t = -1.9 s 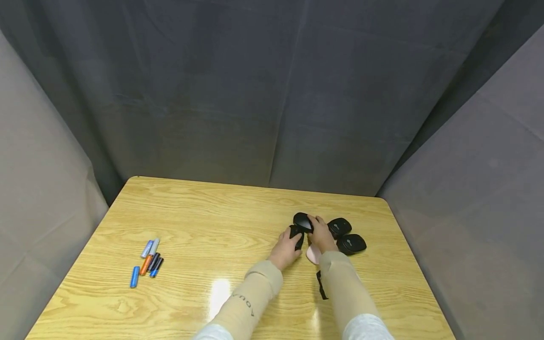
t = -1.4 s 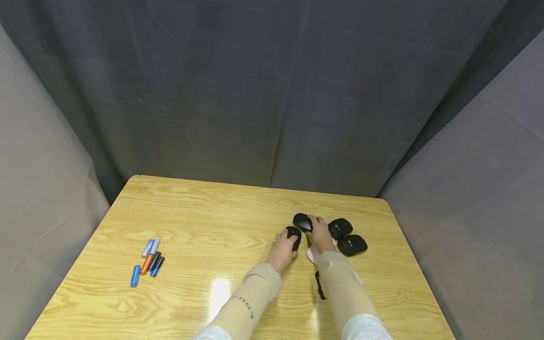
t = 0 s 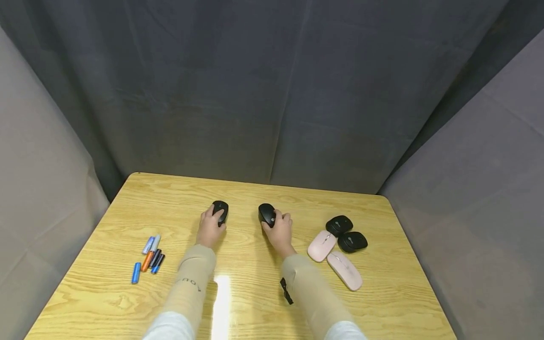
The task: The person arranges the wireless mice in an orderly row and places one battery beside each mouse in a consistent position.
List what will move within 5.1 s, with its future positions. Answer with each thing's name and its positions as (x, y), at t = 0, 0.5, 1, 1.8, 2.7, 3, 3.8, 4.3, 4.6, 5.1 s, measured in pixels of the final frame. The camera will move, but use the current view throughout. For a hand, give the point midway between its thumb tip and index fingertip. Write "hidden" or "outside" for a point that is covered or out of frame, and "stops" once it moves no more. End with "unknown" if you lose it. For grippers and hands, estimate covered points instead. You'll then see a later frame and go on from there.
black wireless mouse: (220, 212) (205, 213) (195, 215) stops
black wireless mouse: (267, 214) (252, 217) (247, 216) (250, 216) stops
left hand: (233, 215) (219, 216) (210, 217) (210, 217) (210, 217) (210, 217) (224, 213) (269, 219) (291, 229) (311, 243)
right hand: (276, 214) (262, 216) (258, 216) (255, 215) (255, 215) (255, 216) (280, 214) (312, 227) (330, 238) (346, 255)

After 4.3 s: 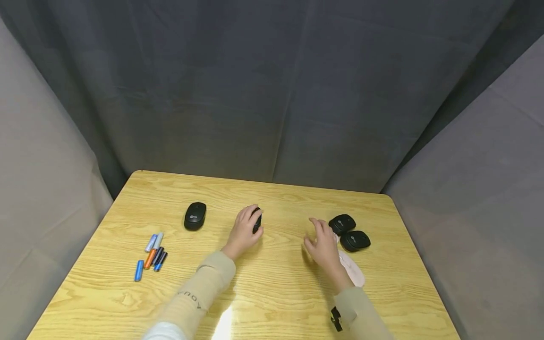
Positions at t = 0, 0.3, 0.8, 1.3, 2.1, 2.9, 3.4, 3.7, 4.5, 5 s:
pink wireless mouse: (324, 244) (324, 244) (324, 244) (324, 244) (327, 243) (317, 245) (304, 246) (291, 246) (222, 244) (192, 245)
pink wireless mouse: (352, 270) (352, 270) (352, 270) (345, 264) (350, 265) (347, 260) (338, 247) (328, 238) (311, 221) (306, 220)
left hand: (271, 217) (293, 228) (313, 242) (322, 248) (330, 254) (321, 253) (309, 251) (298, 251) (232, 247) (204, 248)
right hand: (314, 226) (332, 237) (349, 254) (349, 261) (355, 265) (352, 260) (344, 247) (335, 238) (319, 221) (313, 221)

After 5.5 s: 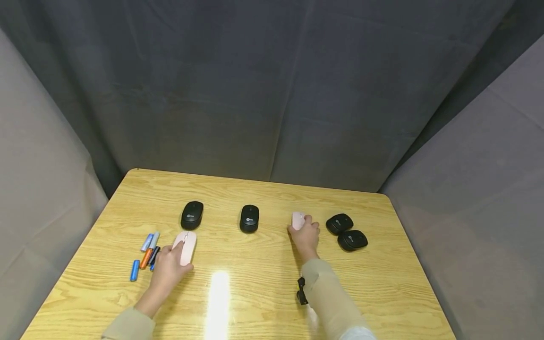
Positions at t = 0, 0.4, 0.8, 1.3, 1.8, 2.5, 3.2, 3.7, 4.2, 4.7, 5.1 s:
black wireless mouse: (353, 240) (353, 240) (353, 240) (353, 240) (353, 240) (353, 240) (353, 237) (352, 240) (354, 246) (353, 253) (353, 253)
left hand: (197, 250) (196, 251) (195, 251) (195, 251) (196, 250) (249, 231) (303, 224) (318, 227) (326, 231) (333, 232) (335, 234)
right hand: (304, 220) (301, 219) (299, 218) (299, 217) (312, 216) (354, 228) (354, 234) (355, 237) (356, 243) (356, 250) (355, 251)

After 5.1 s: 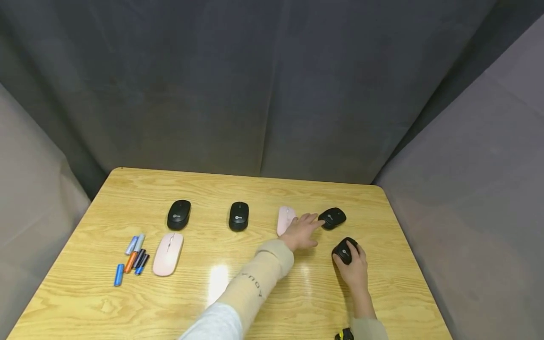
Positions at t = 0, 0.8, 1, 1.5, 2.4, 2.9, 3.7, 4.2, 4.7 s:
black wireless mouse: (332, 218) (333, 218) (332, 218) (333, 218) (327, 229) (326, 233) (322, 240) (322, 243) (294, 238)
left hand: (327, 229) (334, 230) (336, 230) (336, 231) (330, 244) (332, 241) (329, 243) (329, 245) (303, 240)

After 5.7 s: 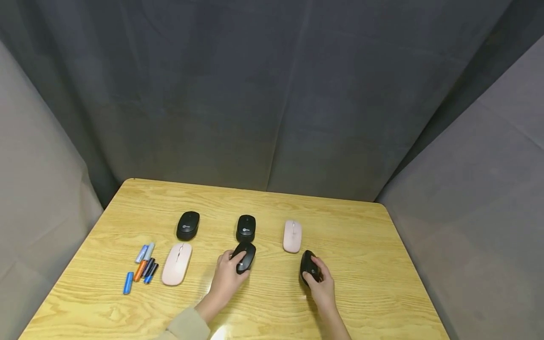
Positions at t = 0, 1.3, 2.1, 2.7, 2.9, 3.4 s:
black wireless mouse: (309, 267) (291, 271) stops
left hand: (257, 258) (254, 264) (256, 263) (250, 255) (231, 246) (174, 242)
right hand: (315, 261) (295, 267) (293, 268) (292, 263) (288, 253) (253, 229)

